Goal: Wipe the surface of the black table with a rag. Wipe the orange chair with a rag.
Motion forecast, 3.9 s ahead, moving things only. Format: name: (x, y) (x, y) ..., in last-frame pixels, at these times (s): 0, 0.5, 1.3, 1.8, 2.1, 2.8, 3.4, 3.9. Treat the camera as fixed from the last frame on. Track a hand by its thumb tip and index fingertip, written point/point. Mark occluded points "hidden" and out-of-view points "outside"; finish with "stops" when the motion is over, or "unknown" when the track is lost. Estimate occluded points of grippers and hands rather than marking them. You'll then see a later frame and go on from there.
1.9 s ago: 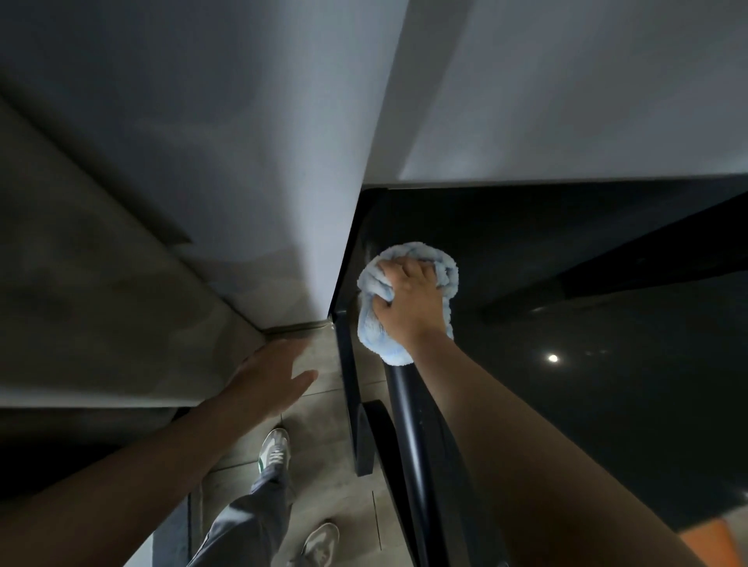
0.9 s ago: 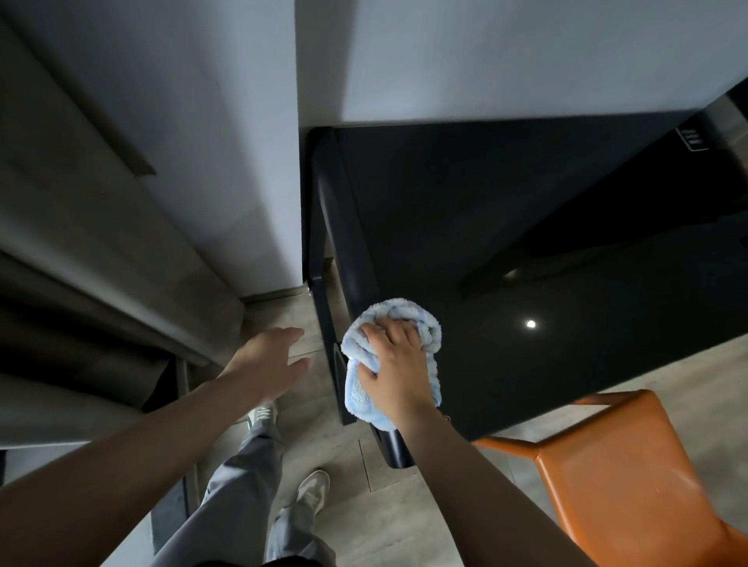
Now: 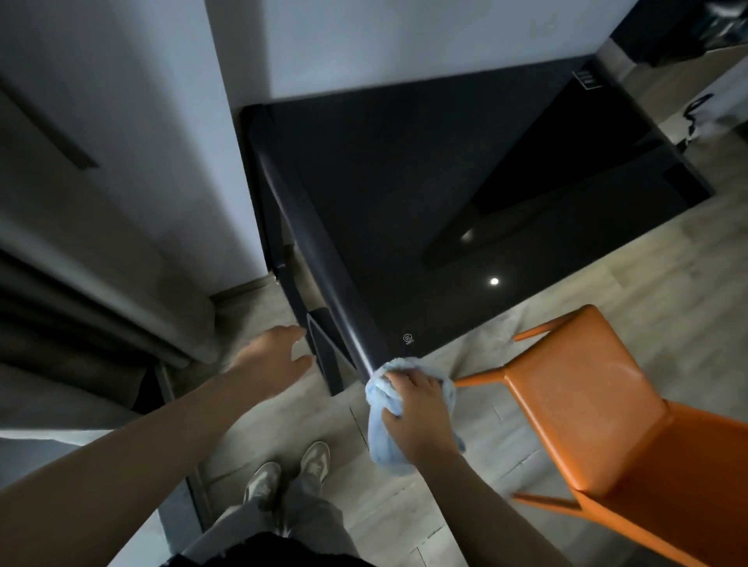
light blue rag: (407, 412) (472, 535) outside outside outside outside outside outside
left hand: (313, 351)/(306, 325) (362, 417)/(365, 392) (670, 530)/(675, 516) outside/(740, 462) outside outside (720, 434)/(727, 421) (625, 422)/(657, 388)
right hand: (384, 401)/(384, 371) (470, 498)/(471, 463) outside outside outside outside outside outside

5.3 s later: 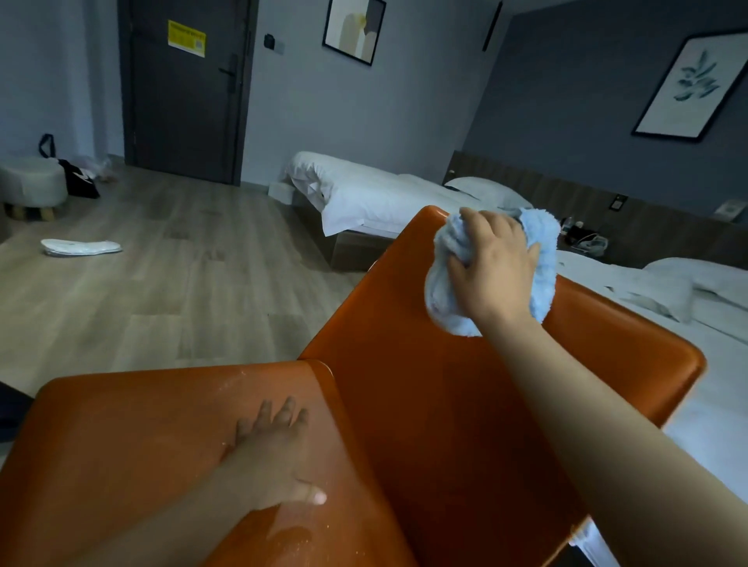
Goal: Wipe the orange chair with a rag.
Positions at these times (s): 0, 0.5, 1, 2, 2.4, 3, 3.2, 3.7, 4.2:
light blue rag: (491, 269) (481, 279) (426, 364) (519, 325) (548, 327) (455, 423) (431, 471) (518, 439) (616, 397)
right hand: (452, 247)/(465, 214) (434, 278)/(458, 236) (391, 369)/(395, 328) (485, 331)/(495, 282) (509, 311)/(535, 265) (418, 423)/(430, 373) (405, 484)/(405, 435) (487, 430)/(496, 376) (577, 392)/(604, 338)

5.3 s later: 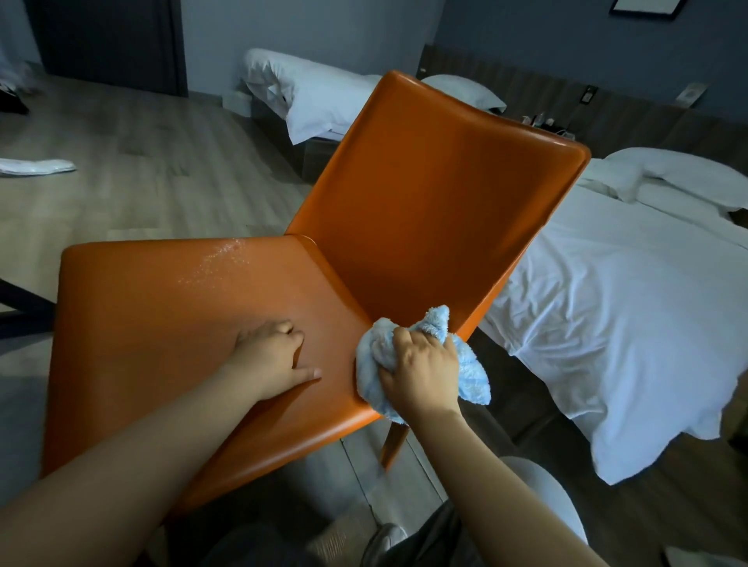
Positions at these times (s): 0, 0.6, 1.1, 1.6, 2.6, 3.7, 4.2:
light blue rag: (418, 365) (369, 295) (339, 257) (302, 257) (155, 244) (266, 211) (322, 274)
left hand: (324, 366)/(303, 328) (286, 334)/(266, 314) (223, 307)/(188, 268) (228, 312)/(174, 270) (121, 307)/(70, 284) (184, 326)/(148, 289) (208, 345)/(167, 307)
right hand: (387, 366)/(398, 355) (373, 277)/(378, 262) (335, 235)/(343, 219) (293, 237)/(299, 240) (120, 223)/(127, 234) (254, 180)/(257, 183) (306, 256)/(305, 253)

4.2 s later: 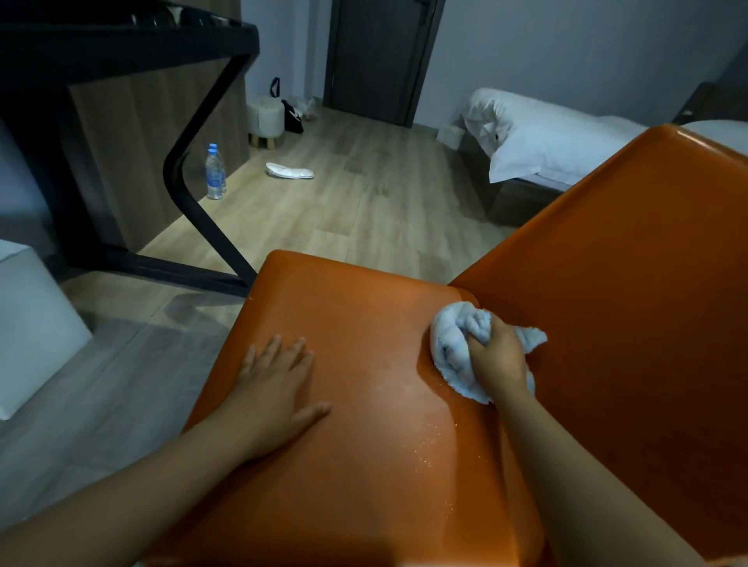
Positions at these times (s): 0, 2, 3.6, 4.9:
light blue rag: (477, 352) (383, 301) (442, 406) (442, 391)
left hand: (333, 396)/(315, 338) (268, 389)/(245, 339) (307, 435)/(294, 375) (272, 470)/(261, 392)
right hand: (464, 326)/(465, 321) (402, 278)/(412, 272) (429, 374)/(446, 366) (448, 352)/(452, 341)

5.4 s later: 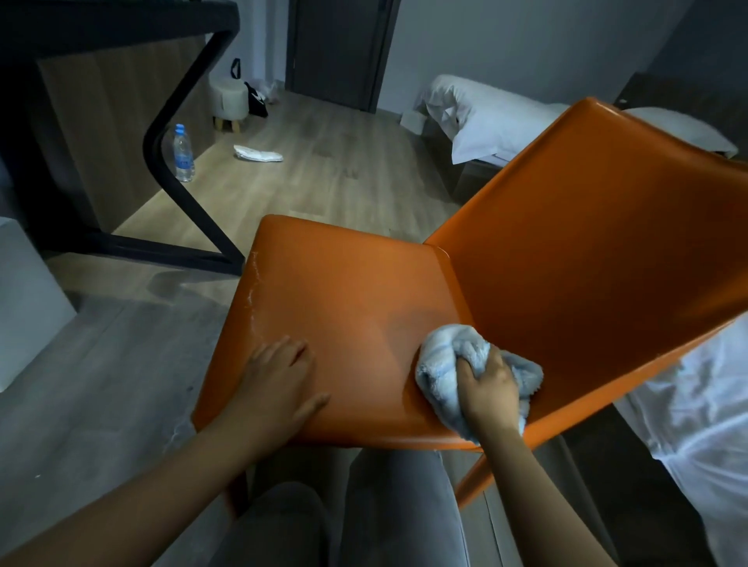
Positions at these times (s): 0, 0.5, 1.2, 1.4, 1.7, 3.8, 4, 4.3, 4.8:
light blue rag: (470, 380) (454, 382) (384, 377) (335, 372) (253, 375) hidden (247, 269) (237, 306) (250, 326)
left hand: (336, 383)/(320, 336) (335, 383)/(319, 336) (253, 391)/(225, 347) (229, 394)/(214, 358) (167, 390)/(165, 370) (235, 344)/(222, 333) (225, 348)/(217, 341) (179, 354)/(159, 348) (229, 327)/(213, 272)
right hand: (463, 357)/(474, 348) (446, 362)/(459, 345) (378, 354)/(382, 337) (324, 346)/(323, 326) (242, 351)/(237, 337) unknown

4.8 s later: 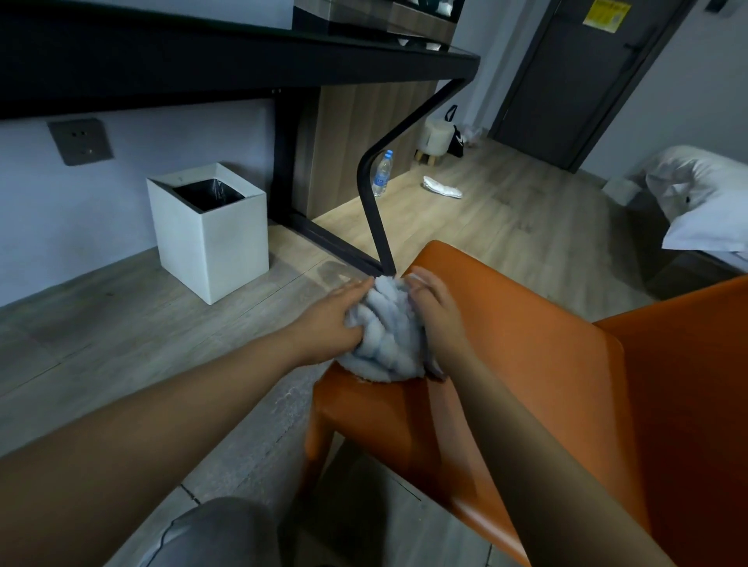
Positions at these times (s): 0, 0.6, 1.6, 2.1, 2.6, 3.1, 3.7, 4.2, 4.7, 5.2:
light blue rag: (387, 332) (399, 335) (396, 297) (436, 249) (431, 265) (385, 337) (334, 453) outside outside hidden
left hand: (371, 326)/(377, 273) (400, 345)/(403, 306) (398, 285)/(399, 255) (440, 237)/(435, 210) (436, 269)/(425, 250) (389, 343)/(382, 307) (347, 453)/(354, 412) outside/(660, 540) outside unknown
right hand: (411, 282)/(404, 272) (453, 338)/(448, 314) (472, 344)/(472, 328) (475, 283)/(477, 281) (473, 283)/(476, 283) (467, 327)/(473, 307) (421, 456)/(434, 403) outside outside unknown

